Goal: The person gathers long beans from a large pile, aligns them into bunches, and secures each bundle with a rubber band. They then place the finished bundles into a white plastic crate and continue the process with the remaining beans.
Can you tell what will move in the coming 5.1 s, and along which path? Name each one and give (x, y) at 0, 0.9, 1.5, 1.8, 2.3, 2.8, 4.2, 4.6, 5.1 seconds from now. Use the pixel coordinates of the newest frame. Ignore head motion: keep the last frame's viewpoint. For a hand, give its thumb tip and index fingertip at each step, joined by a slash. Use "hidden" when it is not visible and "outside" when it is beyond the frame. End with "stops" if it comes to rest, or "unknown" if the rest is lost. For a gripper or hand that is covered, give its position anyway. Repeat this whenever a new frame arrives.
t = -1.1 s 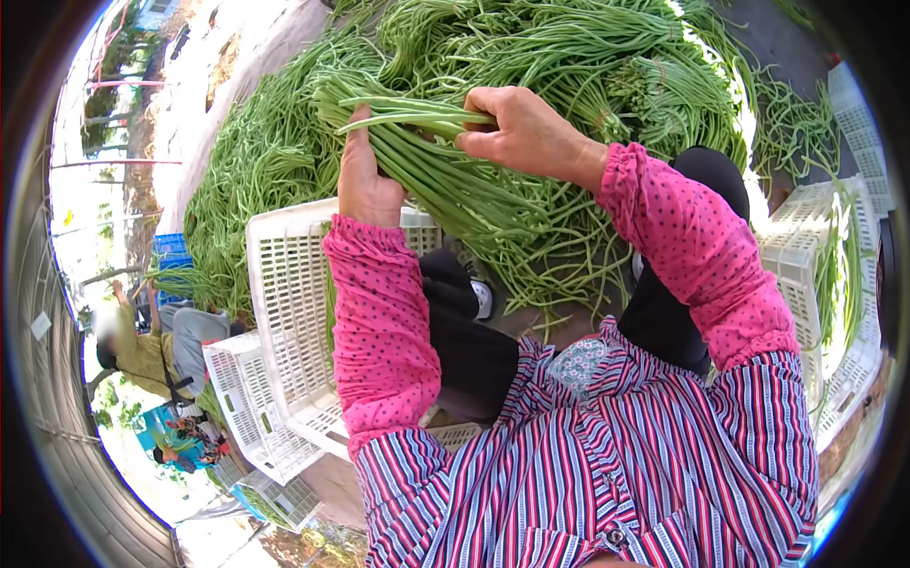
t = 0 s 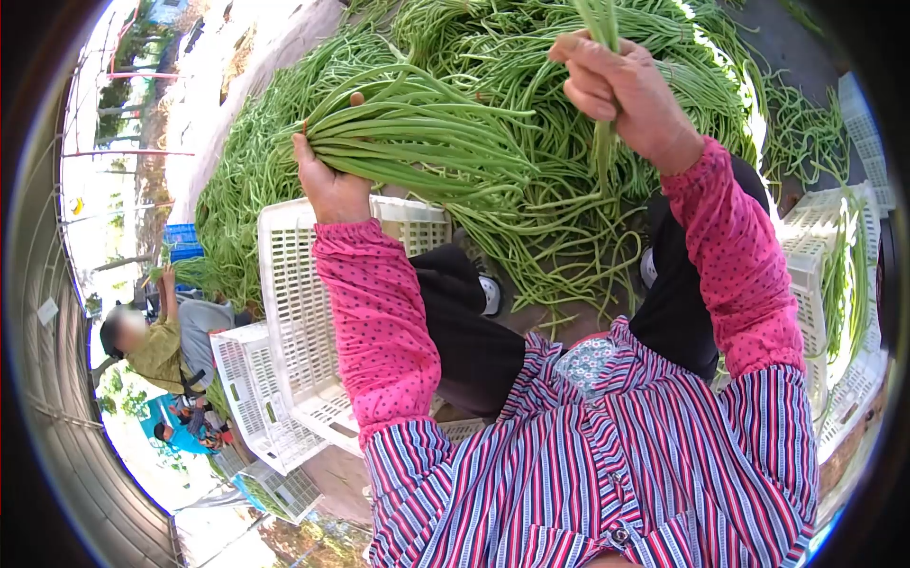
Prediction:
banded bundle of long beans: (419, 135) (453, 102) (444, 85) (481, 129) (444, 109) (475, 116) (454, 113) (473, 145) (397, 134)
small handful of loose long beans: (604, 78) (483, 52) outside (626, 35) (556, 46) (586, 59) (498, 77) (549, 74) (642, 156)
left hand: (293, 136)/(313, 113) (346, 56)/(356, 23) outside outside outside outside outside/(377, 5) (404, 39)/(431, 26) (265, 63)/(282, 54)
right hand: (575, 37)/(558, 59) (440, 120)/(465, 37) outside/(440, 5) outside (496, 84)/(495, 69) (521, 60)/(526, 87) (466, 105)/(489, 87) (488, 102)/(499, 107) (607, 138)/(604, 135)

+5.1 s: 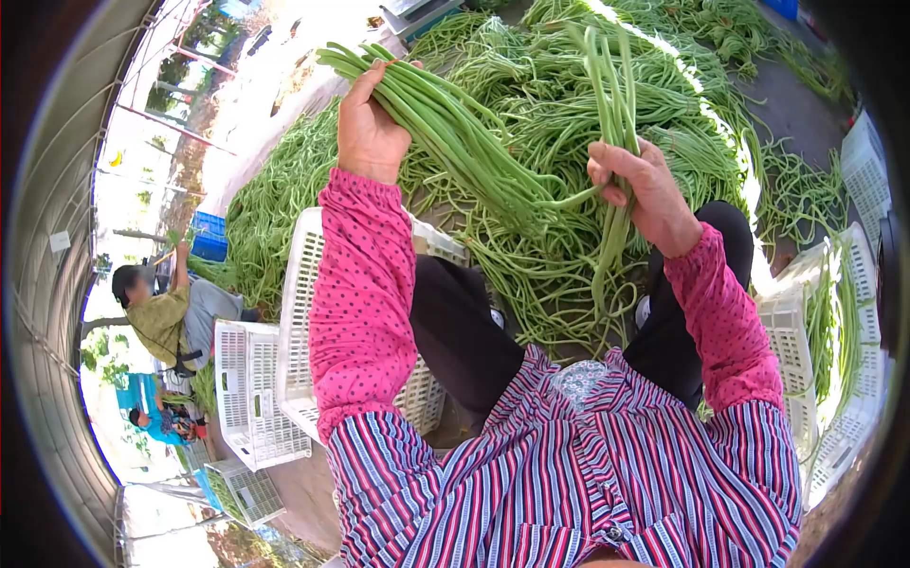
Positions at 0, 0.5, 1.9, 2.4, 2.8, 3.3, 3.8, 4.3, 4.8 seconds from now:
banded bundle of long beans: (452, 139) (482, 143) hidden (448, 161) (465, 212) (502, 176) (502, 163) (506, 186) (430, 138)
small handful of loose long beans: (620, 163) (501, 87) hidden hidden hidden hidden hidden hidden hidden
single long bean: hidden hidden hidden hidden hidden hidden hidden (531, 183) (821, 164)
left hand: (375, 64)/(386, 62) (424, 36)/(426, 33) unknown
right hand: (595, 148)/(595, 150) (468, 107)/(471, 92) unknown

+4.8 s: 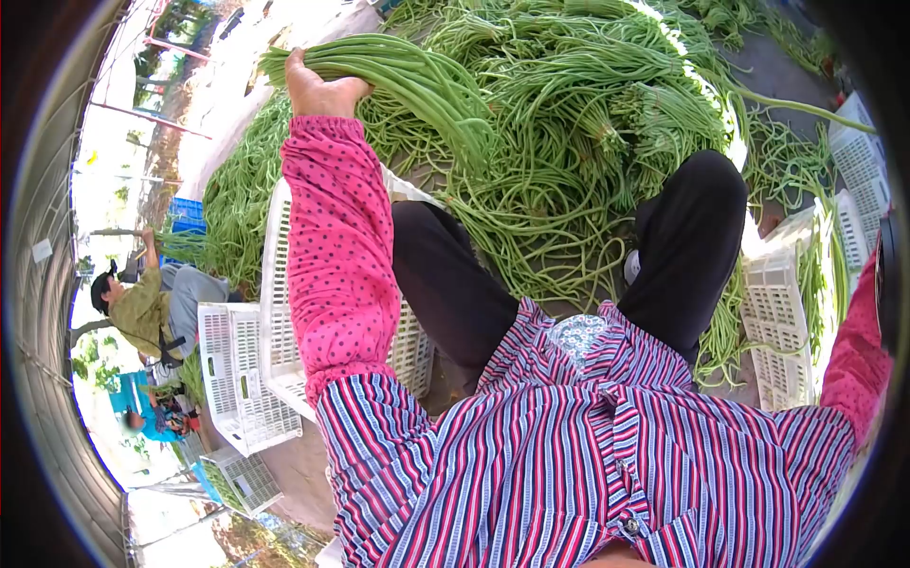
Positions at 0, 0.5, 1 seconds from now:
banded bundle of long beans: (412, 82) (445, 57) (473, 18)
left hand: (298, 49)/(326, 41) (303, 21)/(340, 1) outside

